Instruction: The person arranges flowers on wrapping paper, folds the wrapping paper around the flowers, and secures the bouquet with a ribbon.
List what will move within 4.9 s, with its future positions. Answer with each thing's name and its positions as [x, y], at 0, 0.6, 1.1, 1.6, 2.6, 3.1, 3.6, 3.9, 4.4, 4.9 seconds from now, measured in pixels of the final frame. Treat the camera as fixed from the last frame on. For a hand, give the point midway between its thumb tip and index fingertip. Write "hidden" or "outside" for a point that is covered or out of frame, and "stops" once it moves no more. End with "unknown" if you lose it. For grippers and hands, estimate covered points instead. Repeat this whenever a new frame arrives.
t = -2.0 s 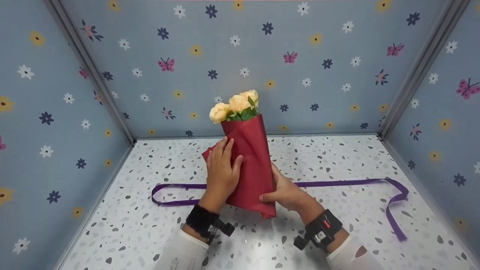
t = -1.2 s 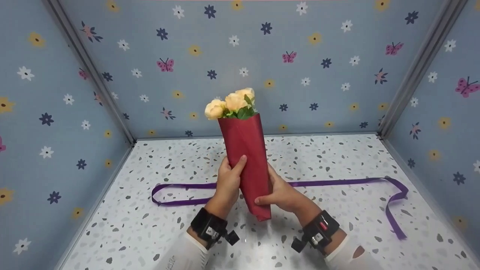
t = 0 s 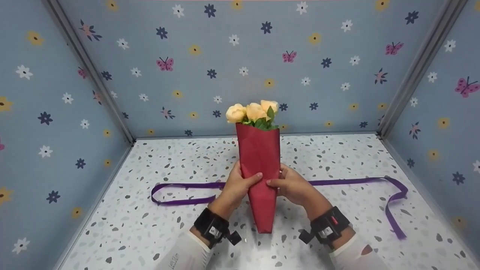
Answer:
yellow rose bouquet in red wrapping paper: [259, 159] [269, 166] [269, 171] [265, 173] stops
purple ribbon: [313, 182] [313, 182] [313, 184] [308, 184] [306, 185] [282, 187] stops
left hand: [251, 162] [244, 175] [235, 189] [234, 190] [234, 190] [231, 186] [212, 182] [202, 180] [198, 180] [202, 171]
right hand: [259, 171] [268, 173] [269, 175] [266, 177] [267, 174] [302, 172] [340, 178] [345, 179] [347, 180] [349, 184]

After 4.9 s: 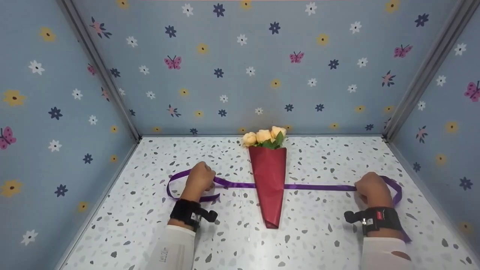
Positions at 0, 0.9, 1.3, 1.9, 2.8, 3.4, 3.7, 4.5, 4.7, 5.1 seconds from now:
purple ribbon: [289, 187] [289, 187] [288, 187] [288, 182] [273, 178] [270, 179] [268, 180] [271, 176] [270, 178] [269, 182]
left hand: [207, 169] [233, 150] [249, 152] [262, 152] [263, 157] [257, 163] [254, 164] [262, 174] [260, 172] [265, 175]
right hand: [353, 186] [330, 147] [315, 145] [271, 152] [265, 158] [266, 162] [267, 169] [267, 166] [266, 167] [268, 170]

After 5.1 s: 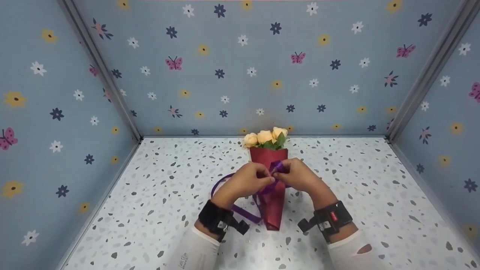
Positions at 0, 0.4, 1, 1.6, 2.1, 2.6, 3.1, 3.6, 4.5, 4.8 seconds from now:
purple ribbon: [270, 184] [276, 183] [276, 183] [273, 178] [272, 178] [268, 166] [271, 164] [269, 162] [270, 175] [271, 181]
left hand: [266, 176] [268, 172] [267, 170] [262, 165] [263, 167] [259, 162] [248, 154] [239, 156] [213, 163] [212, 169]
right hand: [269, 171] [270, 165] [269, 164] [267, 165] [265, 165] [268, 160] [286, 150] [323, 141] [343, 149] [346, 155]

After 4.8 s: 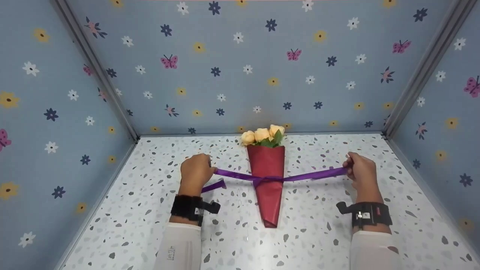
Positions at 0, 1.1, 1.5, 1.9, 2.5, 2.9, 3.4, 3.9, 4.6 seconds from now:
left hand: [209, 167] [248, 174] [247, 175] [238, 178] [237, 181] [235, 181] [235, 182] [228, 177] [228, 167]
right hand: [343, 152] [309, 150] [280, 185] [288, 181] [291, 183] [292, 183] [292, 183] [303, 195] [305, 164]

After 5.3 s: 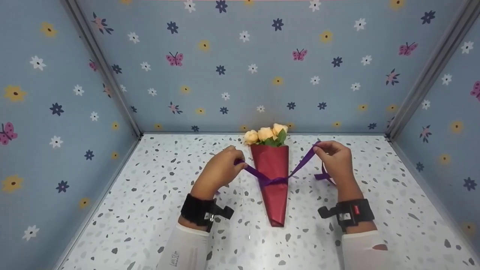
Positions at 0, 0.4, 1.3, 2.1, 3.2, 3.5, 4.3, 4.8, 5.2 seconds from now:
left hand: [240, 162] [243, 158] [247, 161] [255, 156] [249, 163] [248, 170] [243, 171] [236, 168] [270, 197]
right hand: [309, 143] [301, 135] [248, 144] [252, 162] [259, 159] [260, 160] [260, 161] [265, 154] [266, 155]

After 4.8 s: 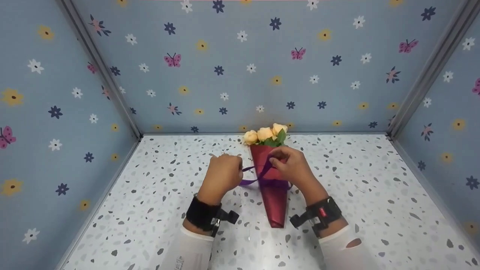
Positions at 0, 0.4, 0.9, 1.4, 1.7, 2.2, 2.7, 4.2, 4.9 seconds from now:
left hand: [235, 169] [269, 198] [258, 163] [260, 162] [258, 162] [258, 161] [258, 162] [261, 166] [263, 179]
right hand: [264, 155] [265, 156] [262, 159] [261, 160] [260, 161] [273, 196] [276, 204] [274, 176] [272, 172]

